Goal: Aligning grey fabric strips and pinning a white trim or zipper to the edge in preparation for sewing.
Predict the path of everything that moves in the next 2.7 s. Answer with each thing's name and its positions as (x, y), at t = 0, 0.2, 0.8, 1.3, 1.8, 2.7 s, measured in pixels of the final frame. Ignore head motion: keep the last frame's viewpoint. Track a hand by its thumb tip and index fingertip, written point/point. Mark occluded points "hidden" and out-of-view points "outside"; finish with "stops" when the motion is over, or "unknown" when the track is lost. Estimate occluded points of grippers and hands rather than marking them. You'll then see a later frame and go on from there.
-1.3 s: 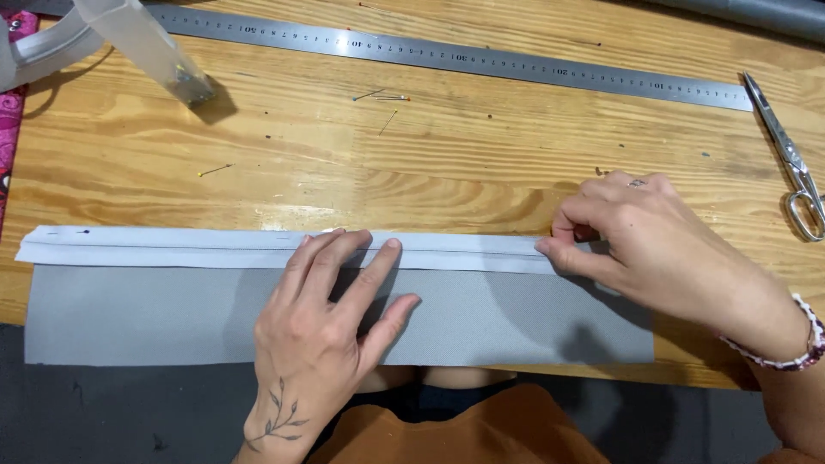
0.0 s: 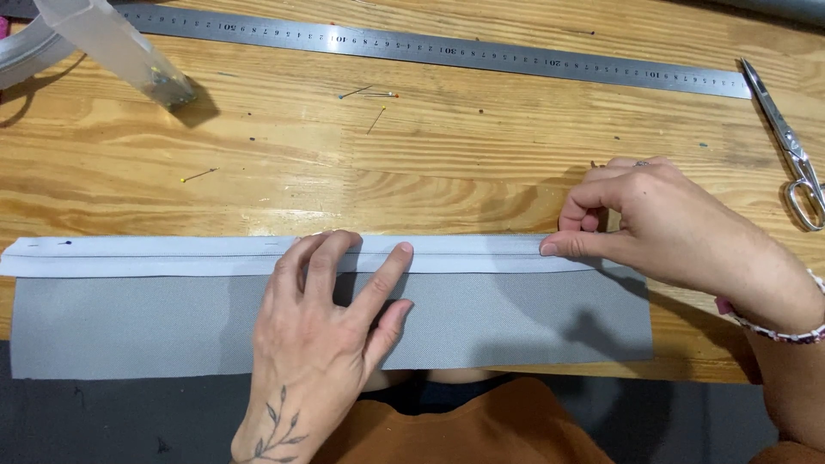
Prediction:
yellow-headed sewing pin: (198, 175) (198, 175) (198, 175) (198, 175) (290, 198) (474, 245)
left hand: (404, 300)/(405, 247) (441, 320)/(433, 242) (483, 361)/(452, 241) (514, 389)/(447, 253) (510, 399)/(451, 245) (472, 364)/(455, 238)
right hand: (547, 252)/(581, 246) (546, 250)/(578, 245) (548, 248)/(580, 246) (272, 195)/(274, 172) (224, 192)/(230, 184) (486, 250)/(487, 251)

